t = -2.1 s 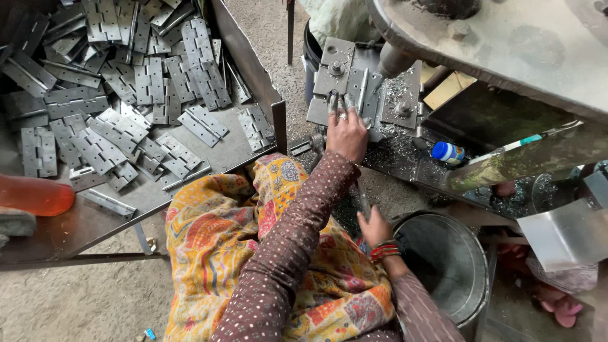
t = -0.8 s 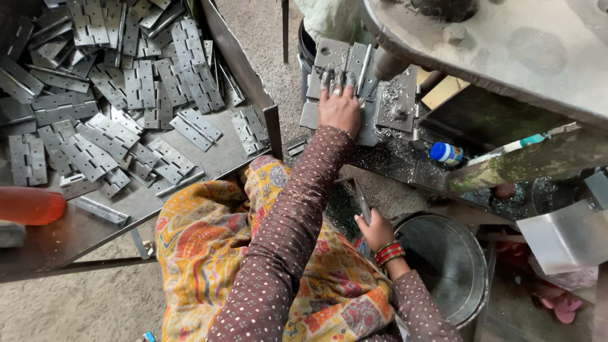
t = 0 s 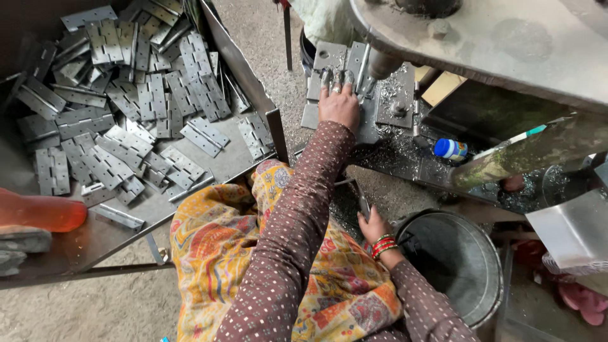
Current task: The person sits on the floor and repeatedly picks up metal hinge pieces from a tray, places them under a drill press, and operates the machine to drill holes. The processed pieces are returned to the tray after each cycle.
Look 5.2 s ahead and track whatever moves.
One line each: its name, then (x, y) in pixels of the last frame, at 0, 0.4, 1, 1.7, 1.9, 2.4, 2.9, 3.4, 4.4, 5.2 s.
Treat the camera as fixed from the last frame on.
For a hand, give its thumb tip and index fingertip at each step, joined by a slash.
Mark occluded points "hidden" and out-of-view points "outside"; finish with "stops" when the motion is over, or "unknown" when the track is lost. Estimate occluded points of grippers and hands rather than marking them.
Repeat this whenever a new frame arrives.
metal drill press lever: (364, 206) (379, 197) (381, 202) (379, 201) (372, 203) (375, 199) (368, 210) (370, 208) (381, 193) (379, 191)
steel butt hinge: (362, 68) (363, 108) (354, 106) (362, 112) (360, 108) (356, 99) (358, 99) (368, 82) (357, 68) (357, 68)
steel butt hinge: (182, 167) (182, 167) (182, 167) (182, 167) (182, 167) (182, 167) (182, 167) (182, 167) (182, 167) (180, 154)
left hand: (351, 104)/(350, 107) (356, 142)/(358, 132) (374, 116)/(371, 110) (358, 143)/(356, 130) (356, 135)/(352, 126) (350, 132)/(349, 117) (353, 129)/(352, 119) (359, 124)/(359, 116) (237, 130)/(229, 112) (174, 152)/(176, 142)
right hand: (359, 213)/(370, 211) (374, 205)/(389, 205) (373, 206)/(385, 207) (371, 208)/(387, 201) (366, 213)/(377, 213) (367, 211)/(384, 206) (364, 217)/(370, 217) (360, 215)/(372, 215) (369, 208)/(379, 211) (367, 203)/(376, 207)

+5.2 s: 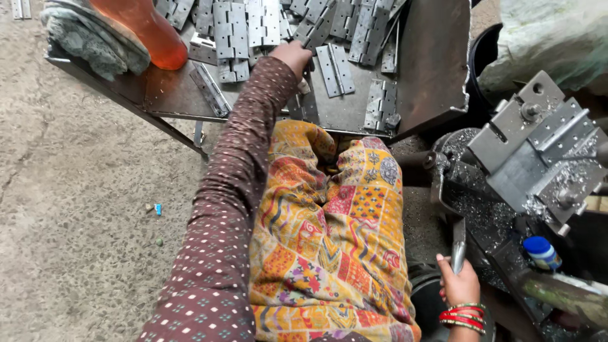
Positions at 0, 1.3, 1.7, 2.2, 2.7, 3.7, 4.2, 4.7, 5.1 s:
metal drill press lever: (458, 255) (441, 258) (443, 261) (418, 251) (418, 249) (435, 258) (424, 260) (444, 260) (446, 262)
steel butt hinge: (303, 80) (544, 207) (538, 188) (541, 188) (542, 166) (568, 149) (568, 156) (551, 247) (508, 175)
left hand: (297, 72)/(305, 63) (505, 237)/(524, 224) (492, 202)/(494, 190) (489, 205)/(492, 194) (497, 184)/(501, 173) (517, 166)/(518, 160) (518, 168)/(516, 165) (514, 241)/(522, 237) (529, 203)/(533, 192)
right hand: (437, 256)/(441, 264) (425, 263)/(435, 266) (430, 263)/(440, 269) (411, 254)/(418, 260) (410, 249)/(417, 256) (424, 262)/(431, 271) (416, 261)/(419, 268) (432, 263)/(438, 271) (433, 264)/(438, 273)

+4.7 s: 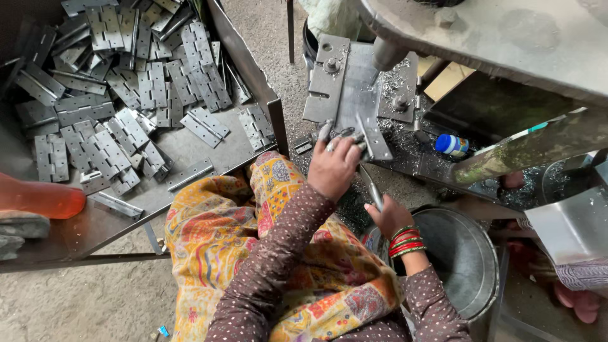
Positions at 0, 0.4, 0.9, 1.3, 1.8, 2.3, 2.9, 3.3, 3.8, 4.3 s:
metal drill press lever: (376, 197) (378, 197) (379, 198) (376, 203) (375, 197) (367, 205) (368, 203) (372, 203) (383, 196) (372, 198)
steel butt hinge: (365, 138) (332, 111) (359, 114) (362, 106) (359, 105) (362, 105) (360, 88) (365, 77) (367, 67) (370, 63)
left hand: (358, 150)/(359, 144) (368, 116)/(365, 108) (356, 150)/(346, 124) (355, 127)/(353, 114) (352, 129)/(349, 120) (353, 132)/(351, 124) (352, 123)/(349, 117) (358, 108)/(357, 101) (356, 107)/(355, 103) (351, 112)/(352, 111)

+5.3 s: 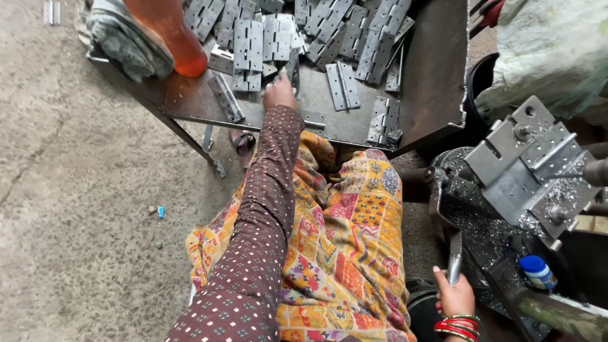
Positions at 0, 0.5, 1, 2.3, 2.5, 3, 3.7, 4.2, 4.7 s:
metal drill press lever: (454, 266) (450, 272) (446, 275) (453, 276) (456, 276) (417, 266) (418, 262) (420, 262) (431, 271)
steel butt hinge: (293, 70) (314, 82) (449, 132) (545, 212) (561, 216) (559, 211) (567, 196) (578, 185) (591, 176)
left hand: (284, 86)/(282, 78) (293, 87)/(285, 77) (414, 124)/(412, 112) (489, 226)/(509, 194) (516, 235)/(508, 206) (505, 217)/(503, 204) (500, 208)/(500, 197) (514, 194)/(514, 187) (526, 182)/(525, 178)
right hand: (434, 267)/(437, 277) (430, 273)/(433, 282) (430, 275)/(433, 284) (437, 276)/(449, 279) (440, 275)/(451, 277) (410, 264)/(419, 269) (405, 263)/(410, 271) (413, 262)/(417, 271) (423, 272)/(427, 282)

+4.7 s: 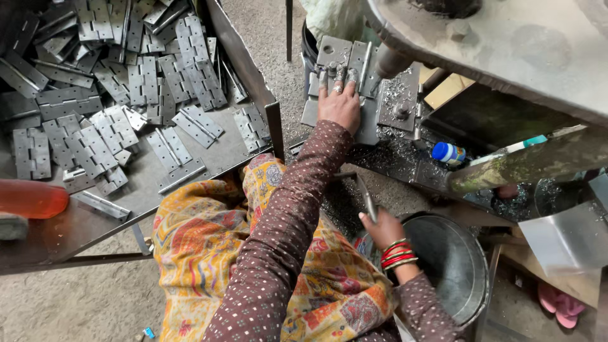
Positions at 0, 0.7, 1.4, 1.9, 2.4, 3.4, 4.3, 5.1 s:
metal drill press lever: (371, 207) (375, 200) (376, 201) (374, 201) (363, 207) (362, 211) (369, 201) (378, 197)
steel butt hinge: (364, 68) (360, 128) (336, 105) (360, 106) (360, 107) (363, 85) (369, 63) (369, 61)
left hand: (352, 99)/(354, 95) (353, 156)/(354, 138) (344, 120)/(339, 105) (354, 130)/(350, 121) (353, 137)/(350, 128) (356, 113)/(355, 108) (358, 102)/(356, 98) (260, 115)/(255, 104)
right hand: (363, 214)/(376, 218) (369, 201)/(385, 198) (366, 205)/(380, 199) (366, 207)/(381, 199) (358, 215)/(368, 213) (357, 215)/(368, 215) (359, 210)/(370, 208) (367, 212)/(379, 213)

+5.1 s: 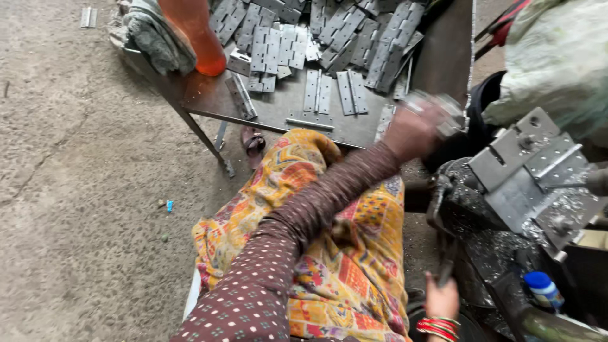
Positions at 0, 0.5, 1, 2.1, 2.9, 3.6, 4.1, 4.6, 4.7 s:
metal drill press lever: (446, 270) (470, 274) (467, 269) (451, 274) (440, 271) (446, 272) (429, 268) stops
steel butt hinge: (558, 162) (558, 162) (558, 162) (565, 159) (560, 161) (572, 152) hidden hidden hidden
steel butt hinge: (265, 50) (265, 50) (288, 51) (556, 210) (547, 208) (556, 198) (558, 191) (568, 187) (569, 187)
left hand: (435, 128)/(442, 118) (272, 66)/(256, 51) (277, 74)/(271, 59) (499, 217)/(503, 206) (497, 213)/(499, 205) (503, 208)/(505, 198) (504, 202)/(505, 195) (513, 198)/(512, 191) (513, 199)/(511, 193)
right hand: (426, 272)/(434, 282) (450, 277)/(454, 284) (449, 270)/(453, 277) (437, 273)/(443, 280) (429, 270)/(438, 277) (433, 274)/(441, 282) (422, 267)/(427, 274) (414, 263)/(421, 271) (417, 268)/(422, 277)

